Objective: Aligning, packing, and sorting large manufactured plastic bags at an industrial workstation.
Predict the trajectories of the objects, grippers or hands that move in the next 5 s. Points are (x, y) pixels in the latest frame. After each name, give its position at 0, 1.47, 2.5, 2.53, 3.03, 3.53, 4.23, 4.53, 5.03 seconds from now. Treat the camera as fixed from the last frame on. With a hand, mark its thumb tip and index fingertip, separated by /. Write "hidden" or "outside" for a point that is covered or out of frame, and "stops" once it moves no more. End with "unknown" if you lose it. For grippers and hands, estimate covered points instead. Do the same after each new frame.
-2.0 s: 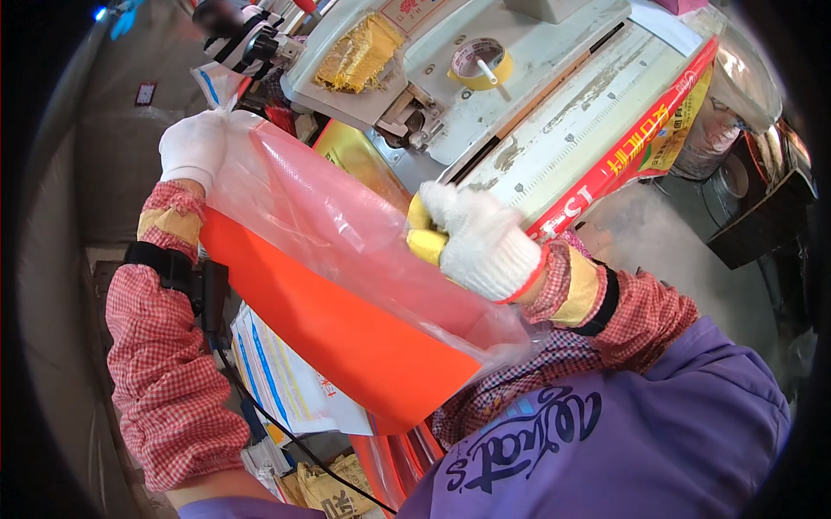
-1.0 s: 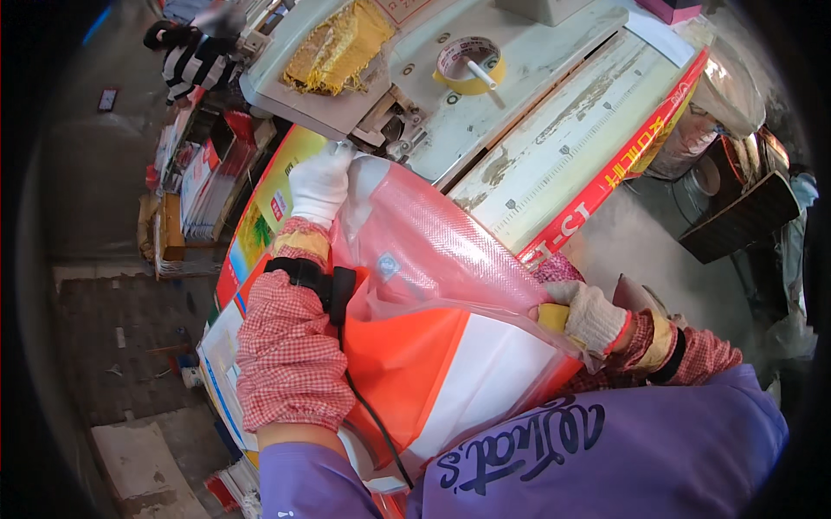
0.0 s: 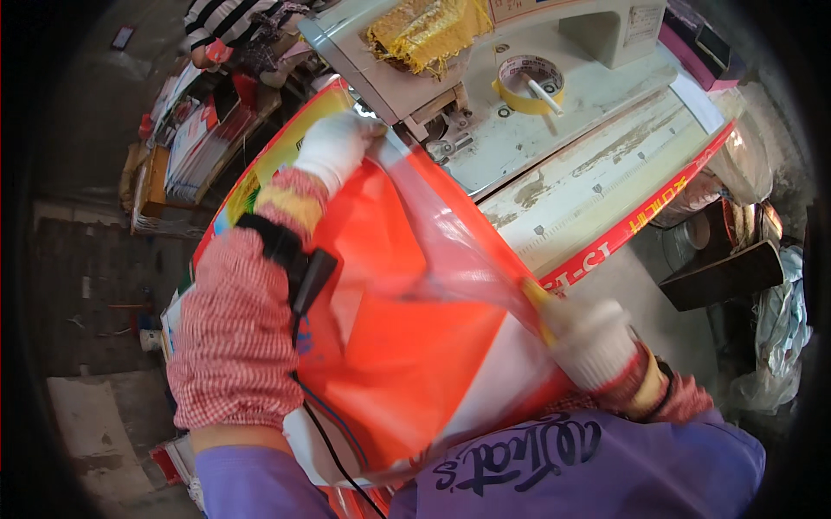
orange and white plastic bag with clear liner: (396, 311) (350, 285) (295, 216) (293, 225) (313, 266) (349, 305) (345, 315) (342, 315) (348, 318)
left hand: (364, 139)/(368, 134) (494, 486)/(482, 478) (387, 421)/(376, 386) (374, 433)/(365, 398) (444, 494)/(430, 483) (531, 463)/(519, 454) (491, 485)/(467, 469) (482, 488)/(460, 470) (479, 482)/(462, 482)
right hand: (545, 308)/(536, 285) (420, 272)/(407, 258) (376, 222)/(379, 224) (375, 224)/(379, 225) (367, 224)/(366, 218) (347, 346)/(337, 331) (430, 249)/(429, 219) (450, 243)/(440, 202) (445, 264)/(445, 236)

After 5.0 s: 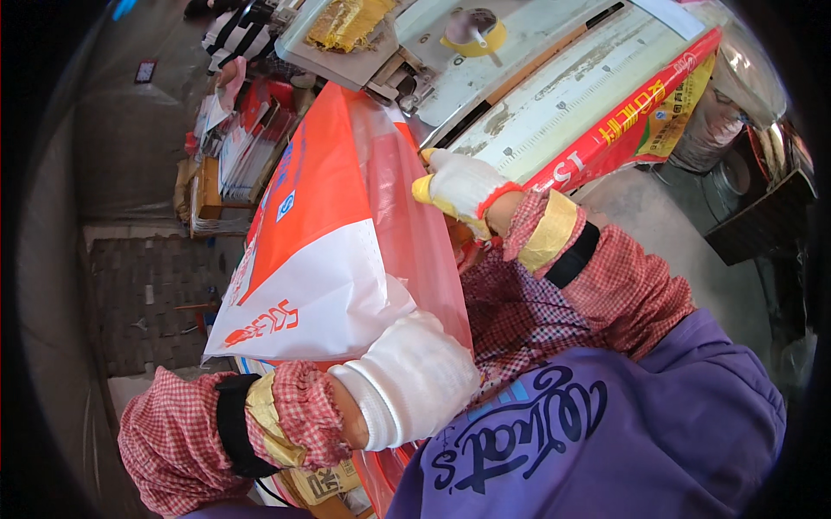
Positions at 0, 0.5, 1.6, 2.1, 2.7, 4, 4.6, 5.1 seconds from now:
orange and white plastic bag with clear liner: (335, 234) (313, 183) (333, 231) (337, 215) (318, 200) (263, 144) (220, 205) (292, 234)
left hand: (451, 397)/(435, 395) (497, 224)/(484, 222) (443, 384)/(416, 358) (481, 378)/(462, 365) (435, 367)/(431, 359) (386, 137)/(382, 137) (179, 294)/(144, 276) (307, 316)/(307, 313)
right hand: (426, 194)/(433, 175) (472, 189)/(455, 170) (454, 198)/(452, 173) (440, 193)/(442, 167) (397, 179)/(391, 171) (391, 143)/(384, 137) (335, 235)/(332, 231) (436, 210)/(419, 202)

